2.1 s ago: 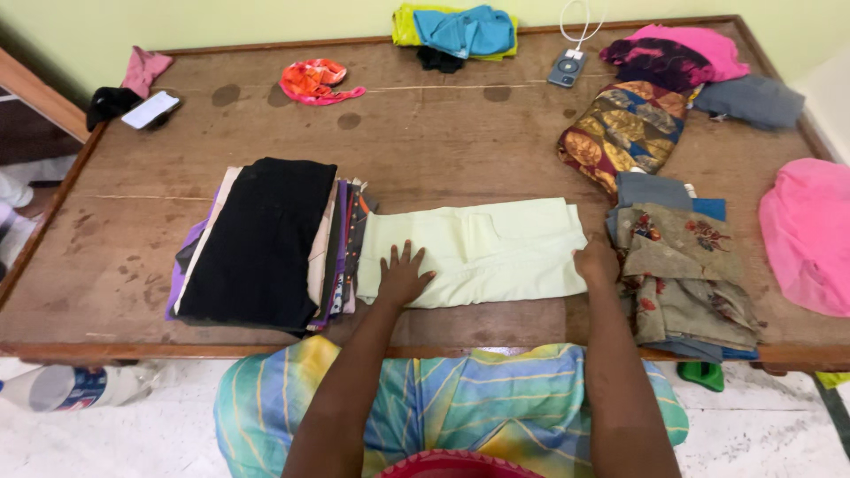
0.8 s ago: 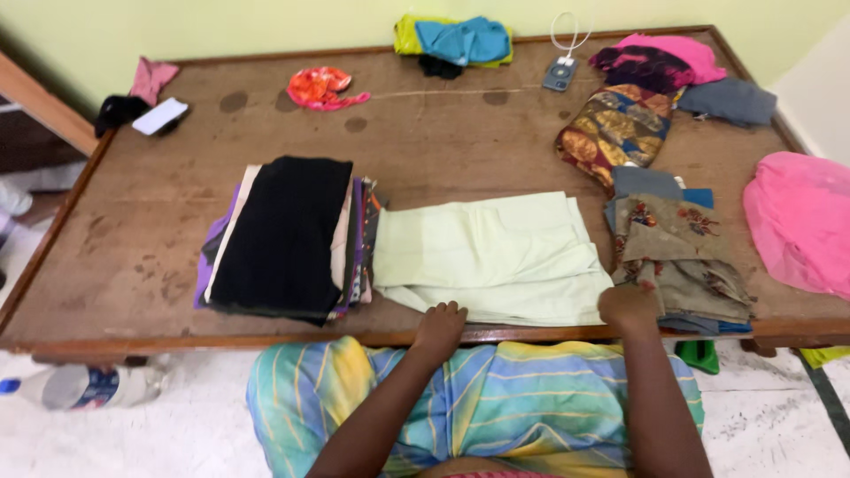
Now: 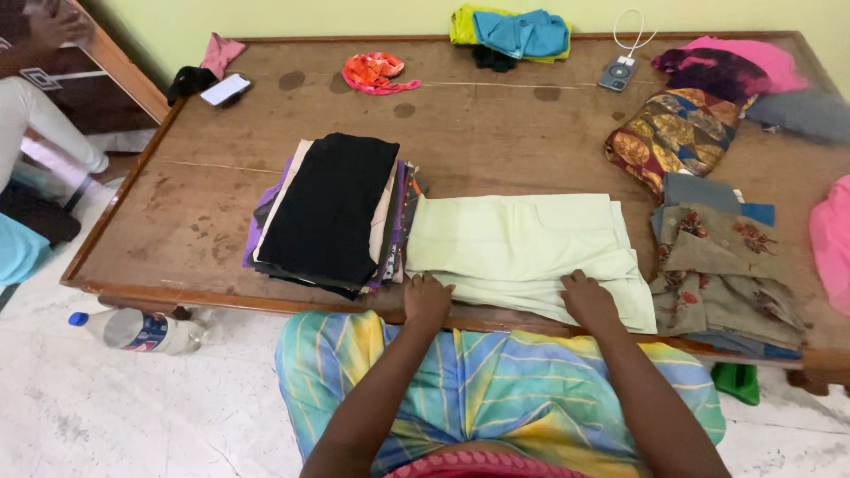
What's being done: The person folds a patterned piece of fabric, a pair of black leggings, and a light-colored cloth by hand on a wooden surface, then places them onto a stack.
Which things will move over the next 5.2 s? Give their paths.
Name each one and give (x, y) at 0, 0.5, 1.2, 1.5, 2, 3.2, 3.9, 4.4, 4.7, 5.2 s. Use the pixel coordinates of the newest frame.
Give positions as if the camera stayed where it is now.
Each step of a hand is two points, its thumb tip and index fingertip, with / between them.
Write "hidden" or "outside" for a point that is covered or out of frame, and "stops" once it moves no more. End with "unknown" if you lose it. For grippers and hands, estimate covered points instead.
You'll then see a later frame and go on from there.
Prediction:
left hand: (454, 288)/(432, 287) (422, 286)/(420, 276) (409, 276)/(409, 264) (417, 284)/(416, 263) (437, 277)/(444, 258) (430, 273)/(437, 263) (431, 279)/(435, 275) stops
right hand: (561, 296)/(565, 284) (583, 283)/(581, 268) (602, 204)/(604, 199) (603, 216)/(607, 211) (537, 289)/(546, 260) (606, 262)/(602, 253) (599, 247)/(585, 226) (601, 279)/(594, 275) (600, 306)/(596, 289) (604, 295)/(593, 283)

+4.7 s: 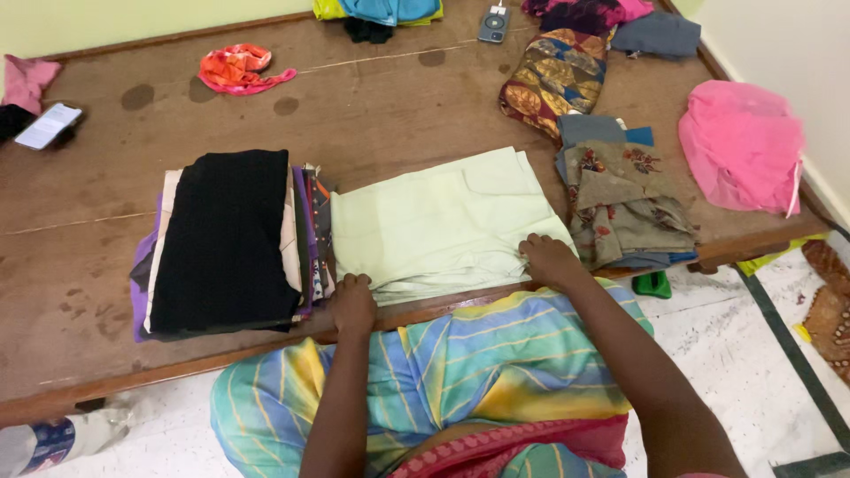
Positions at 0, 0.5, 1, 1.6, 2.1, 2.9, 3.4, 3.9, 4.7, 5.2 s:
left hand: (364, 292)/(367, 283) (363, 289)/(365, 282) (357, 293)/(356, 291) (376, 296)/(379, 270) (377, 293)/(380, 270) (376, 293)/(378, 268) (376, 292)/(379, 266) (377, 293)/(381, 267) (459, 185)/(453, 175) (456, 176)/(449, 171)
right hand: (531, 270)/(523, 254) (532, 258)/(520, 249) (537, 240)/(539, 232) (483, 216)/(493, 201) (484, 206)/(489, 192) (529, 185)/(535, 169) (461, 235)/(468, 205) (526, 199)/(550, 181) (491, 237)/(499, 212) (499, 211)/(505, 192)

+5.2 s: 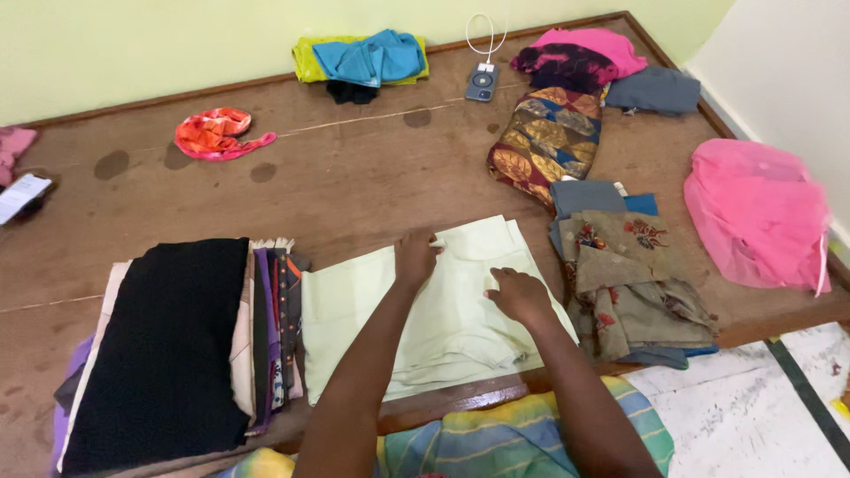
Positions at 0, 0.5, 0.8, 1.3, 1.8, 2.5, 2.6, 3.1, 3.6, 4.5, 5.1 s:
pale green cloth: (436, 311) (431, 309) (437, 306) (437, 316) (436, 315) (449, 313) (460, 318) (470, 311) (471, 312) (475, 311) (497, 292)
left hand: (440, 247)/(433, 241) (458, 304)/(442, 273) (451, 335)/(446, 303) (411, 366)/(399, 332) (351, 377)/(329, 358) (359, 347)/(347, 321) (387, 342)/(373, 311) (424, 376)/(416, 339) (397, 366)/(396, 346) (392, 362)/(383, 343) (384, 357)/(377, 340)
right hand: (487, 293)/(494, 268) (452, 294)/(457, 266) (463, 289)/(470, 260) (454, 327)/(458, 291) (446, 331)/(450, 298) (447, 316)/(441, 305) (450, 314)/(434, 311) (440, 319)/(426, 307) (418, 349)/(416, 325) (412, 315)/(414, 294) (549, 290)/(561, 266)

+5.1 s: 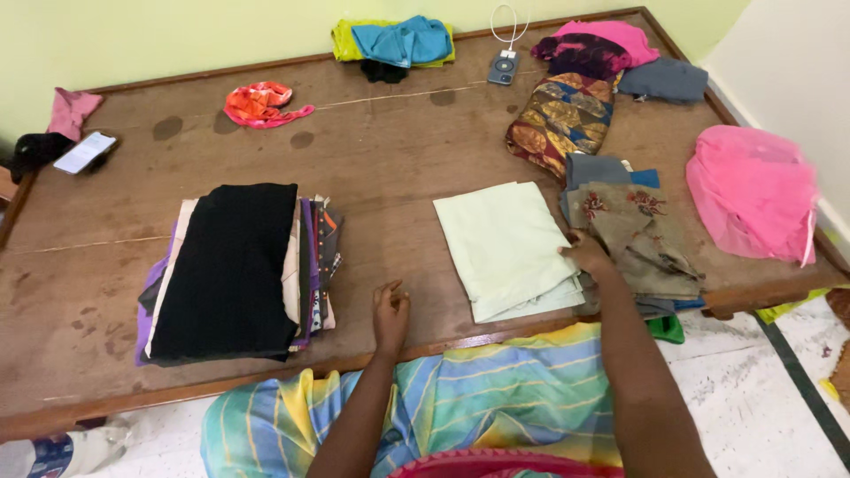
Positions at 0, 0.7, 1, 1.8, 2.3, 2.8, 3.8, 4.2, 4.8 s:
pale green cloth: (507, 251) (504, 245) (483, 255) (473, 264) (459, 257) (418, 252) (436, 282) stops
left hand: (406, 295)/(400, 280) (473, 272)/(461, 255) (440, 290)/(412, 270) (473, 308)/(452, 277) (423, 291)/(425, 260) (429, 261)/(405, 239) (425, 300)/(399, 269) (423, 299)/(395, 269) (416, 324)/(381, 292)
right hand: (555, 248)/(567, 229) (547, 242)/(546, 220) (530, 273)/(525, 249) (517, 258)/(514, 239) (508, 274)/(498, 260) (502, 258)/(502, 249) (456, 299)/(463, 289) (455, 296)/(468, 290) (475, 344)/(480, 319)

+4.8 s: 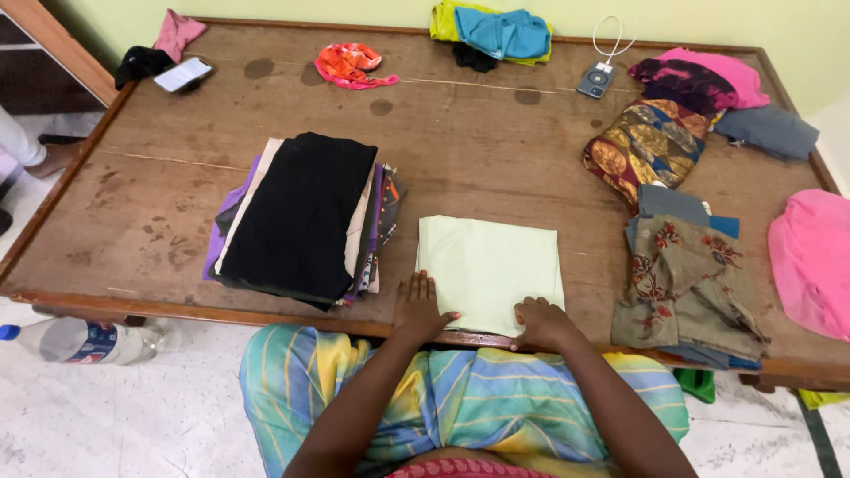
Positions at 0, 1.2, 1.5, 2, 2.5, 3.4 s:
pale green cloth: (489, 276) (489, 273) (496, 256) (496, 252) (486, 270) (496, 276)
left hand: (460, 316)/(431, 276) (447, 277)/(448, 265) (460, 193)/(458, 182) (466, 173)/(467, 164) (442, 317)/(443, 304) (531, 279)/(532, 267)
right hand: (515, 350)/(525, 327) (553, 279)/(548, 274) (564, 202)/(565, 188) (574, 190)/(570, 181) (537, 322)/(530, 311) (559, 288)/(563, 274)

